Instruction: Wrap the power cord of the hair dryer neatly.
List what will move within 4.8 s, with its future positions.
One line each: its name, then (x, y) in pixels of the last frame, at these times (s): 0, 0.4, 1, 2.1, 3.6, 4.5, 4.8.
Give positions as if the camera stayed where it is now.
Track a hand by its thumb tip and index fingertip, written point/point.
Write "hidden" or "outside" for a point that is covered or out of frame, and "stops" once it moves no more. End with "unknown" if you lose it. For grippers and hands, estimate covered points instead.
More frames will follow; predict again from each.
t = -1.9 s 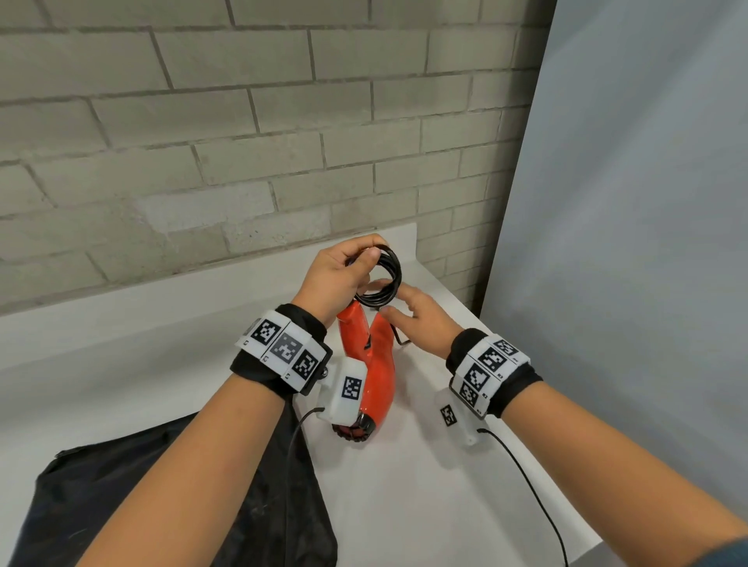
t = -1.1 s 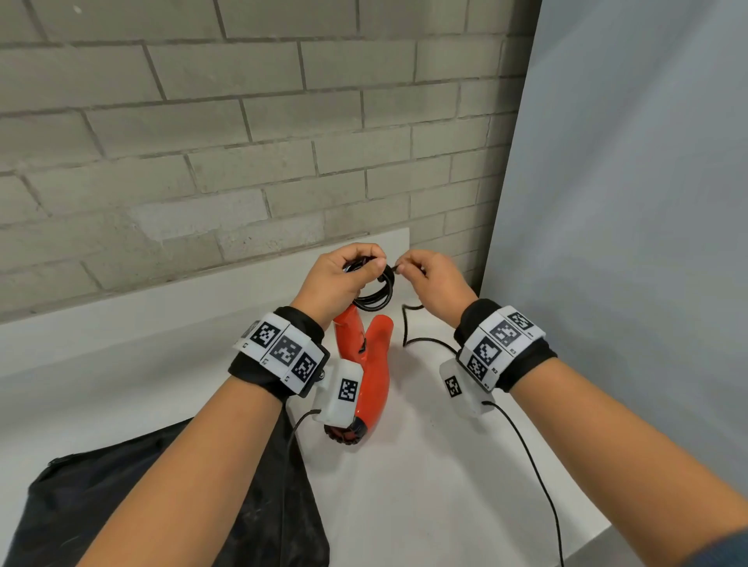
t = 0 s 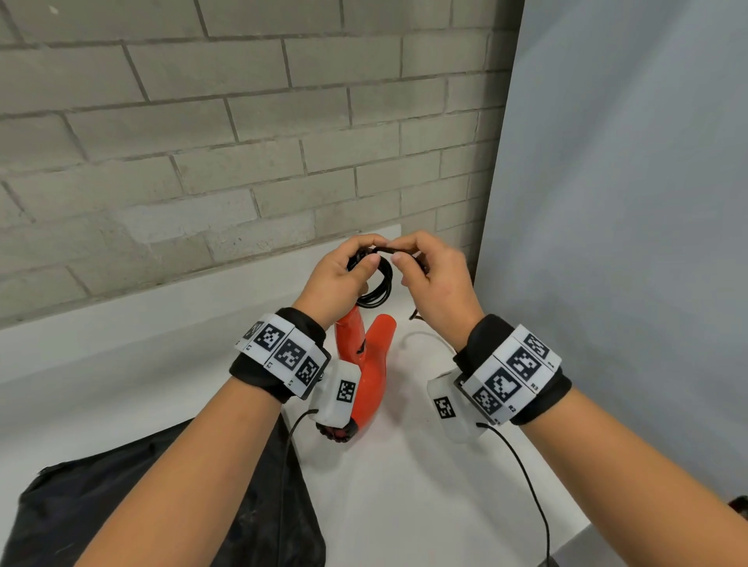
black power cord with plug: (373, 277) (378, 277) (373, 270) (395, 283) (400, 285) (392, 281) (389, 280)
left hand: (374, 255)/(387, 245) (376, 253)/(388, 245) (365, 245)/(379, 243) (392, 251)/(408, 248) (388, 248)/(407, 251) (400, 257)/(406, 258) (396, 258)/(403, 242)
right hand: (395, 250)/(384, 245) (454, 361)/(467, 353) (458, 356)/(449, 357) (389, 256)/(393, 254) (448, 330)/(449, 334) (433, 229)/(426, 245) (419, 220)/(407, 229)

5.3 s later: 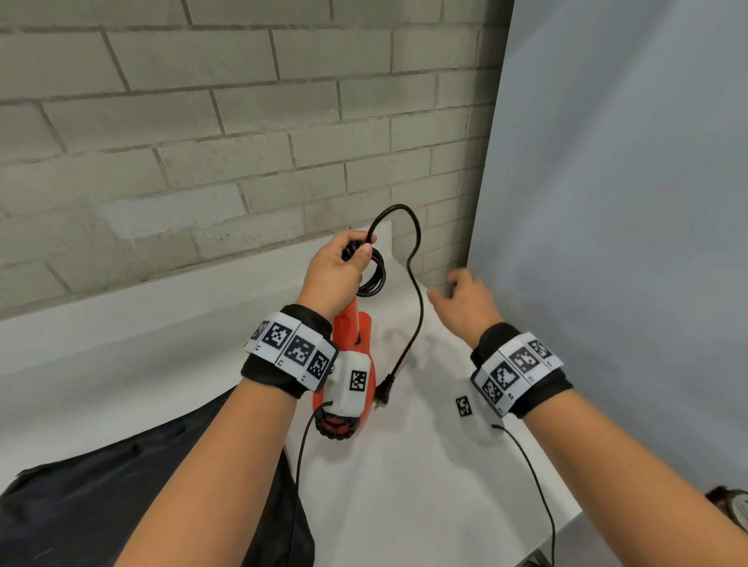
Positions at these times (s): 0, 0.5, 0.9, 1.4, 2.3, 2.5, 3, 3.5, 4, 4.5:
left hand: (366, 245)/(377, 237) (361, 244)/(369, 237) (367, 241)/(377, 237) (379, 241)/(390, 244) (370, 239)/(386, 220) (366, 240)/(380, 223) (365, 242)/(385, 241) (374, 256)/(382, 244) (390, 264)/(397, 243) (381, 249)/(385, 248)
right hand: (430, 289)/(447, 279) (384, 360)/(382, 360) (425, 265)/(440, 258) (376, 270)/(396, 258) (405, 304)/(402, 310) (445, 361)/(447, 362) (386, 298)/(378, 309) (401, 285)/(396, 293) (422, 212)/(415, 216) (422, 302)/(422, 307)

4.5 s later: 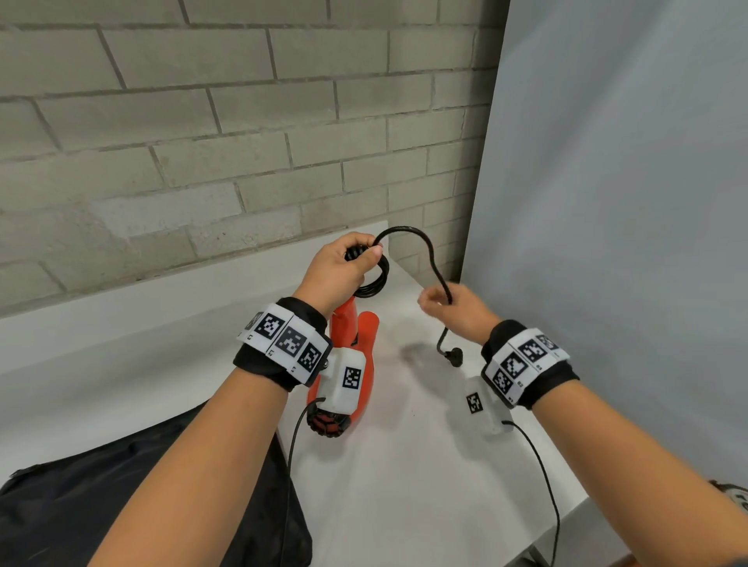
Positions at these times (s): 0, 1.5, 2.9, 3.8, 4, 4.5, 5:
black power cord with plug: (370, 270) (384, 273) (371, 276) (368, 266) (361, 266) (373, 270) (392, 273)
left hand: (378, 247)/(382, 247) (388, 241)/(393, 267) (386, 259)/(391, 246) (372, 242)/(380, 243) (363, 239)/(371, 241) (371, 241)/(384, 247) (398, 251)/(410, 258)
right hand: (419, 300)/(418, 305) (384, 262)/(384, 251) (433, 230)/(421, 236) (454, 357)/(446, 362) (452, 342)/(444, 342) (380, 281)/(385, 276) (388, 254)/(387, 246)

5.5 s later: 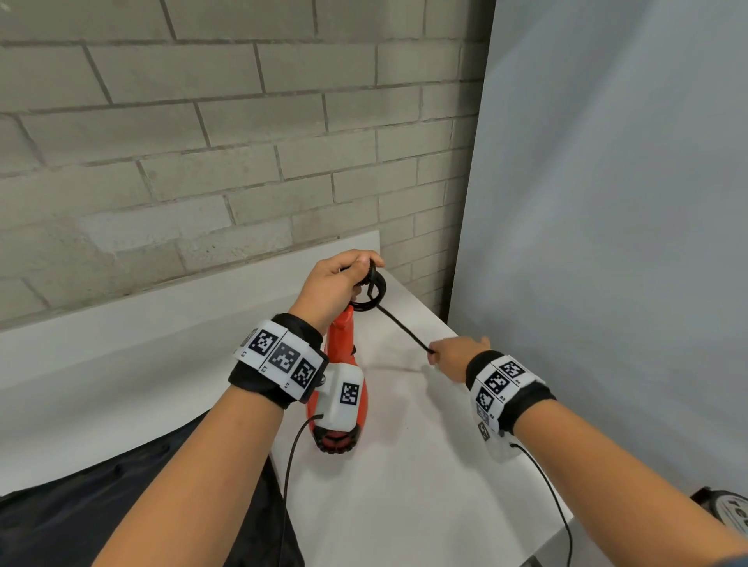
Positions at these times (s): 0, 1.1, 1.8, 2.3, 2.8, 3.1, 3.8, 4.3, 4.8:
red hair dryer: (339, 382) (340, 387) (347, 382) (378, 378) (388, 380) stops
black power cord with plug: (368, 288) (374, 289) (361, 278) (378, 268) (400, 269) (399, 269) (395, 275) (392, 264) (371, 261)
left hand: (366, 255)/(386, 262) (391, 278)/(393, 263) (366, 254)/(371, 252) (366, 245)/(382, 240) (393, 248)/(409, 254) (398, 249)/(411, 245) (409, 260)/(411, 249) (402, 256)/(402, 243) (373, 245)/(379, 238)
right hand: (438, 355)/(431, 359) (410, 249)/(401, 256) (423, 326)/(420, 328) (435, 257)/(447, 248) (395, 278)/(414, 276) (391, 273)/(383, 252) (413, 278)/(408, 291) (424, 225)/(412, 237) (418, 255)/(405, 259)

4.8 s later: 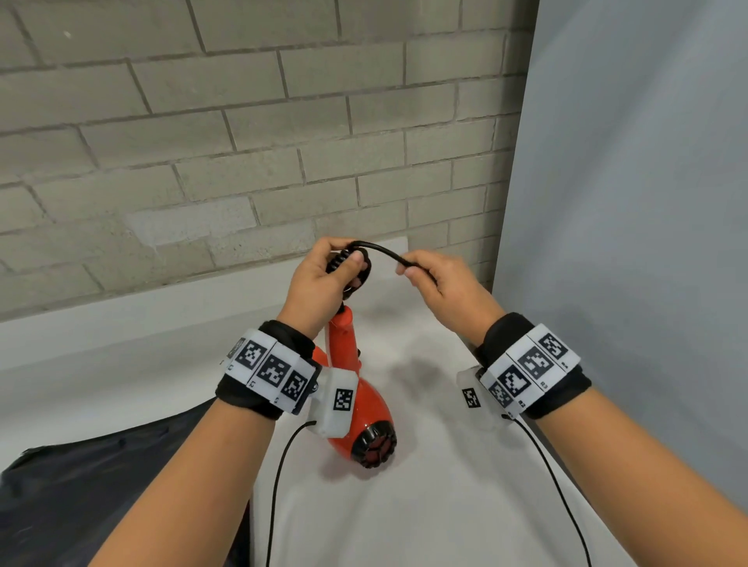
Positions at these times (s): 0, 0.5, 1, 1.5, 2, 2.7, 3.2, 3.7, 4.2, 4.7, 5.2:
black power cord with plug: (353, 269) (359, 271) (368, 275) (372, 278) (368, 285) (378, 290) (374, 280) (381, 278) (387, 285) (375, 285) (380, 287)
left hand: (356, 252)/(360, 244) (350, 247)/(361, 243) (359, 249)/(375, 248) (368, 252)/(383, 242) (378, 269)/(380, 260) (388, 270)/(400, 258) (378, 254)/(384, 251) (382, 250)/(394, 253) (393, 260)/(405, 257) (392, 282)/(392, 261) (398, 273)/(398, 258)
right hand: (406, 266)/(394, 268) (420, 267)/(416, 267) (373, 281)/(379, 281) (374, 277)/(364, 248) (412, 268)/(404, 275) (405, 242)/(397, 252) (414, 279)/(410, 276) (388, 274)/(392, 268) (389, 280)/(396, 254) (401, 294)/(393, 296) (414, 266)/(407, 264)

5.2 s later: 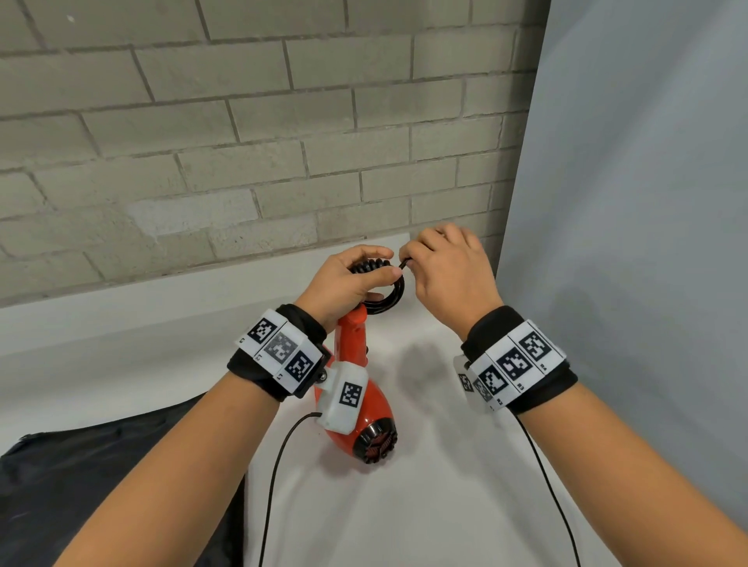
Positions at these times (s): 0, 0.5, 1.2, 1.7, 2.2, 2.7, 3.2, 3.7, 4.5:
red hair dryer: (356, 397) (361, 396) (356, 394) (356, 396) (353, 397) (352, 397) (352, 401) (351, 405) (344, 428)
black power cord with plug: (380, 284) (385, 282) (383, 276) (389, 280) (385, 274) (391, 266) (396, 261) (398, 264) (396, 271)
left hand: (399, 271)/(399, 256) (400, 261)/(405, 253) (374, 239)/(396, 246) (383, 249)/(404, 254) (385, 274)/(399, 246) (391, 267)/(401, 242) (387, 284)/(401, 237) (390, 286)/(397, 256) (392, 286)/(395, 255)
right hand: (415, 264)/(409, 262) (417, 259)/(409, 246) (395, 286)/(393, 246) (385, 295)/(387, 250) (383, 286)/(395, 244) (391, 271)/(409, 247) (391, 268)/(412, 242) (392, 273)/(414, 245) (394, 280)/(412, 267)

